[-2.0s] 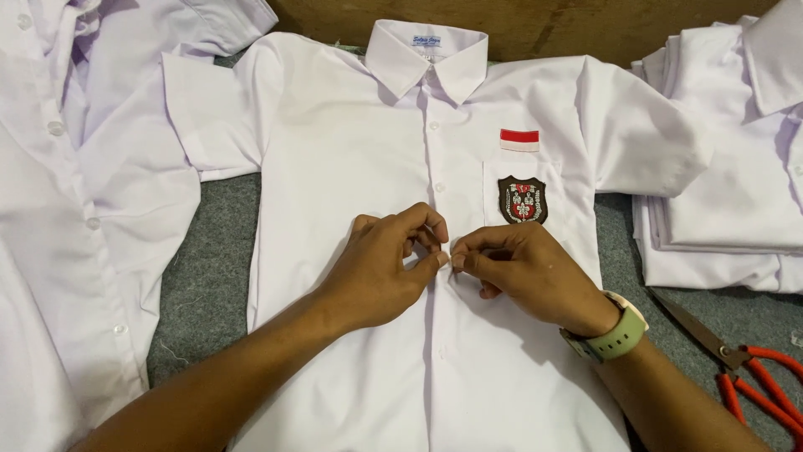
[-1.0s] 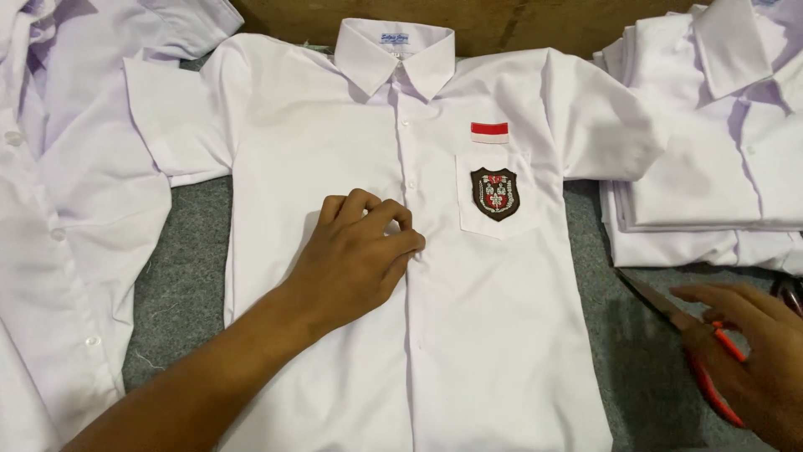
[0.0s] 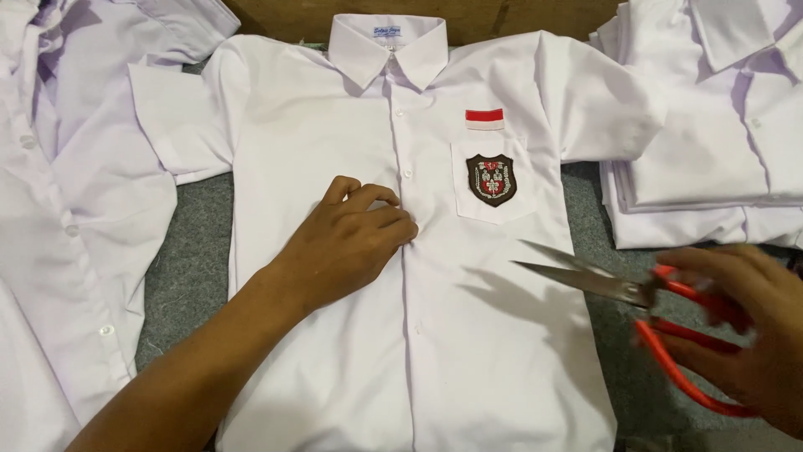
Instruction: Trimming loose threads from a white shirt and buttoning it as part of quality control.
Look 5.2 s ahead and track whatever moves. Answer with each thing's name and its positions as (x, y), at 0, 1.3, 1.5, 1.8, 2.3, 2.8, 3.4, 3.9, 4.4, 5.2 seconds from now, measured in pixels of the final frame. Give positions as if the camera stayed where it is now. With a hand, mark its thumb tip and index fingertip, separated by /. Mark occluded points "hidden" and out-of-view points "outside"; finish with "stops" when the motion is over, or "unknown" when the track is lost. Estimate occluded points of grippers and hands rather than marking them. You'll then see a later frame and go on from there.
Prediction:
left hand: (382, 221)/(395, 238) (401, 228)/(403, 221) (398, 230)/(404, 209) (401, 235)/(405, 227) (407, 250)/(404, 236) (401, 238)/(400, 218) (398, 233)/(398, 225) (397, 229)/(391, 218) stops

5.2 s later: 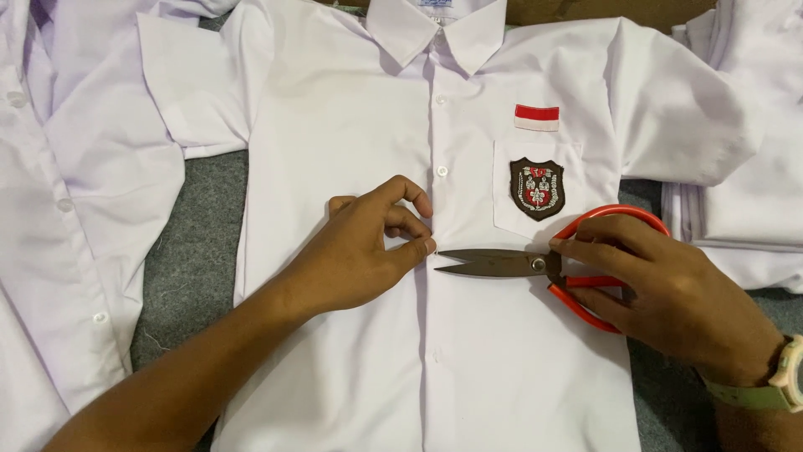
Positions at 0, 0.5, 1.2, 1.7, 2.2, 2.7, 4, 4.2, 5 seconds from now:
red-handled scissors: (547, 265) (547, 261) (549, 258) (547, 258) (541, 259) (541, 260) (578, 238) (568, 243) (552, 258)
left hand: (430, 244)/(423, 226) (428, 239)/(420, 222) (430, 241)/(417, 216) (433, 240)/(417, 214) (432, 240)/(416, 214) (431, 241)/(416, 213) (436, 263)/(440, 250) (433, 259)/(442, 256) (429, 231)/(433, 246)
right hand: (575, 284)/(554, 244) (578, 279)/(561, 246) (582, 276)/(563, 241) (577, 278)/(559, 244) (571, 279)/(554, 245) (564, 279)/(544, 237) (606, 255)/(590, 212) (594, 263)/(578, 218) (572, 279)/(557, 233)

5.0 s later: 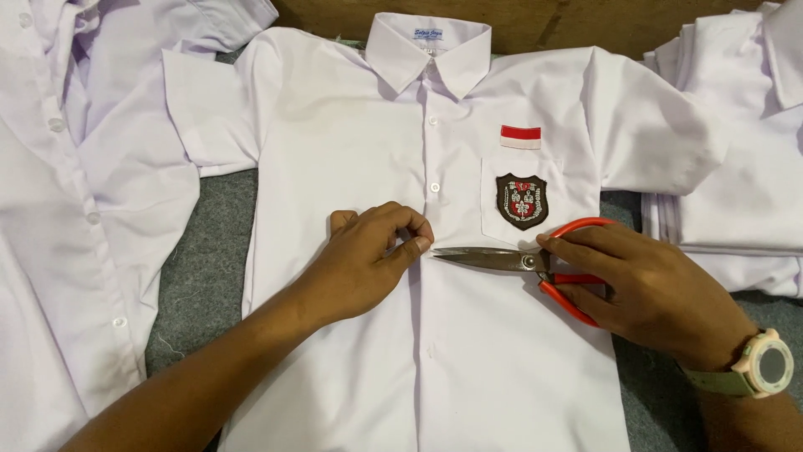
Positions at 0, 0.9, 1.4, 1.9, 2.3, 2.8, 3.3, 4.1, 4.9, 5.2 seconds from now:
red-handled scissors: (537, 262) (528, 263) (532, 264) (524, 264) (519, 263) (515, 261) (514, 260) (506, 260) (564, 217) (567, 217)
left hand: (422, 238)/(426, 253) (427, 238)/(427, 255) (426, 236)/(425, 252) (426, 239)/(426, 254) (430, 240)/(428, 255) (429, 241)/(426, 257) (426, 242)/(427, 256) (423, 231)/(420, 247) (184, 126)/(194, 121) (354, 300)/(358, 279)
right hand: (557, 282)/(540, 239) (550, 285)/(530, 240) (556, 288)/(537, 240) (545, 292)/(528, 241) (540, 288)/(521, 243) (539, 286)/(521, 239) (536, 283)/(518, 242) (527, 281)/(510, 239) (593, 244)/(579, 197) (594, 241)/(583, 195)

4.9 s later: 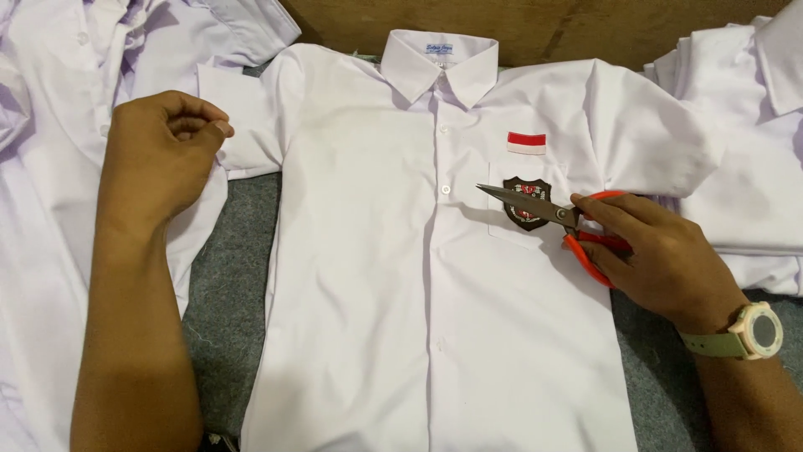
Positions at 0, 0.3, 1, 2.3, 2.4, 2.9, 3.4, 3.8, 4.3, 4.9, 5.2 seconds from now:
red-handled scissors: (568, 217) (572, 217) (566, 217) (543, 260) (543, 259) (543, 258) (543, 258) stops
left hand: (219, 131)/(228, 126) (372, 286)/(376, 267) (431, 235)/(430, 210) (438, 252)/(432, 218) (438, 252)/(430, 219) (437, 252)/(430, 222) (438, 253)/(431, 222) (439, 254)/(432, 223) (437, 255)/(433, 225) stops
right hand: (597, 243)/(583, 198) (598, 240)/(586, 196) (592, 243)/(581, 200) (563, 275)/(543, 234) (564, 275)/(543, 234) (563, 276)/(545, 231) (566, 275)/(545, 232) (568, 280)/(546, 235) (568, 277)/(542, 237) stops

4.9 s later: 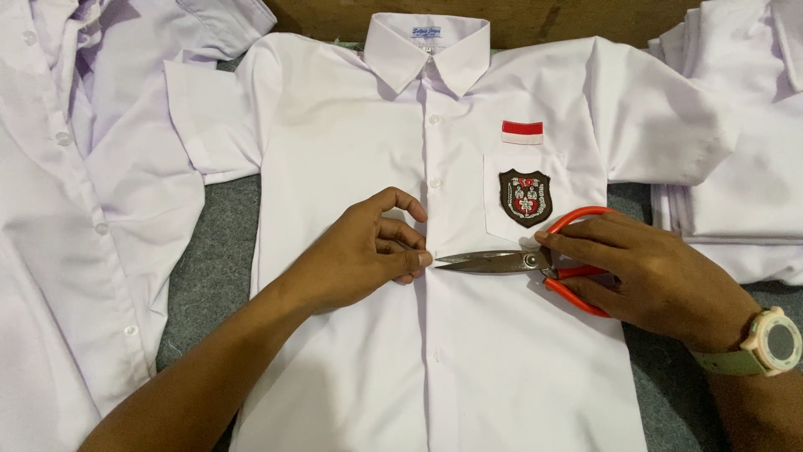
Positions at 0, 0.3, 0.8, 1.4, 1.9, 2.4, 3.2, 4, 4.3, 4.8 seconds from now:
red-handled scissors: (538, 260) (538, 260) (537, 260) (536, 260) (536, 258) (535, 259) (535, 259) (542, 249) (548, 243) (549, 248)
left hand: (430, 258)/(426, 229) (428, 256)/(424, 231) (428, 253)/(426, 230) (428, 255)/(426, 232) (430, 255)/(426, 230) (427, 255)/(427, 230) (427, 253)/(422, 225) (428, 251)/(424, 238) (438, 266)/(437, 253) (437, 248)/(436, 259)
right hand: (569, 279)/(541, 241) (567, 276)/(542, 239) (567, 280)/(539, 237) (566, 279)/(539, 240) (566, 277)/(537, 236) (564, 277)/(539, 238) (554, 278)/(533, 235) (563, 269)/(542, 231) (574, 264)/(552, 223) (574, 269)/(553, 228)

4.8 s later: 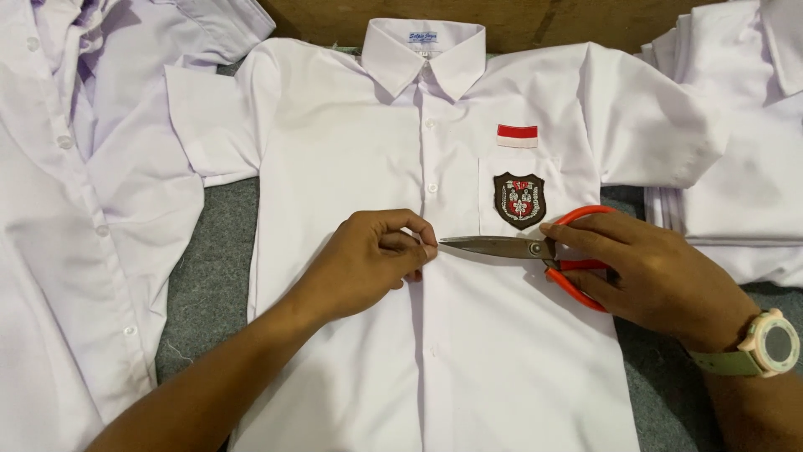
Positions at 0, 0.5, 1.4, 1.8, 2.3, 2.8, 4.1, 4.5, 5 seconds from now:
red-handled scissors: (543, 250) (537, 257) (562, 219) (574, 209) (605, 187) (605, 193) (722, 325) (727, 344) (727, 344)
left hand: (432, 250)/(431, 260) (427, 236)/(426, 249) (447, 362)/(460, 338) outside (401, 258)/(412, 251) (402, 252)/(408, 247) (436, 336)/(407, 320) (433, 345)/(432, 313) (402, 270)/(413, 253)
right hand: (568, 271)/(547, 230) (566, 278)/(536, 236) (585, 248)/(572, 198) (591, 243)/(583, 187) (610, 227)/(608, 173) (610, 225)/(609, 177) (740, 359)/(729, 302) (480, 343)/(527, 356) (429, 254)/(454, 258)

